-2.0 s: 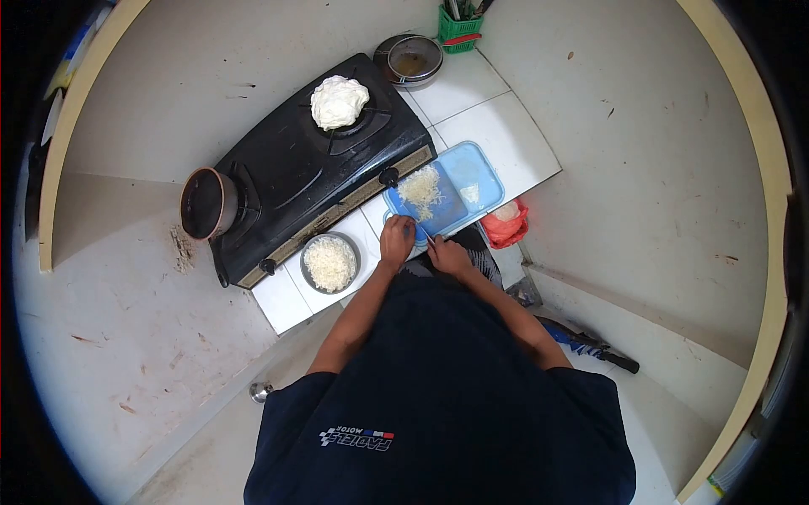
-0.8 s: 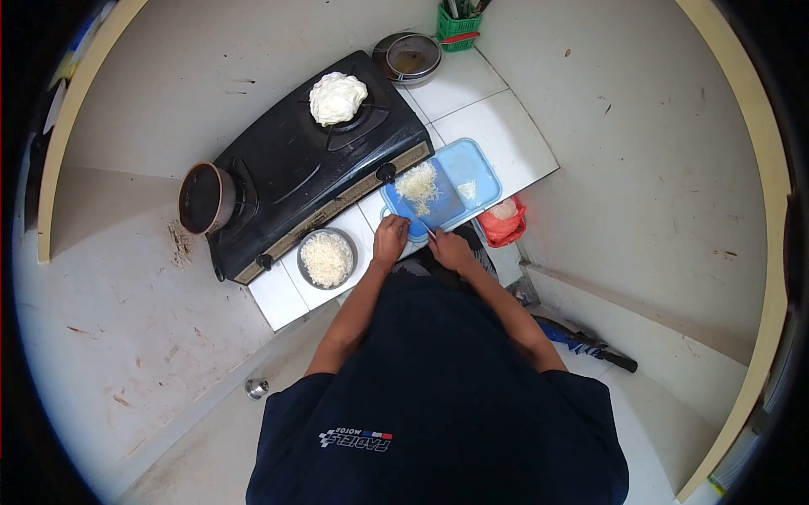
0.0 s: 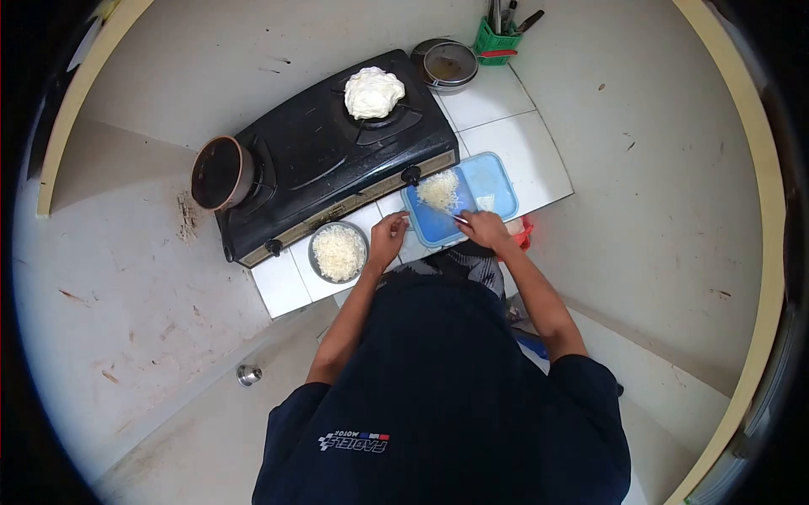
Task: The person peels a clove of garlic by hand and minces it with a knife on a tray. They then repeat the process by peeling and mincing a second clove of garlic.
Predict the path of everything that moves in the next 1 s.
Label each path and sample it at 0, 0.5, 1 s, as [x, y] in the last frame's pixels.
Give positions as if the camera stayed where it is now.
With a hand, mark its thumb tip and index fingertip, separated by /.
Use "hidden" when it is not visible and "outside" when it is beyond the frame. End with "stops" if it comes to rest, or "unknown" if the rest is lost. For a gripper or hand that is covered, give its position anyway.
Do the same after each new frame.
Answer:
kitchen knife with red handle: [453, 216] [459, 209] [481, 228]
left hand: [406, 222]/[408, 212] [437, 228]/[453, 199] [442, 216]/[451, 191]
right hand: [458, 225]/[465, 220] [474, 222]/[477, 212] [487, 249]/[492, 245]

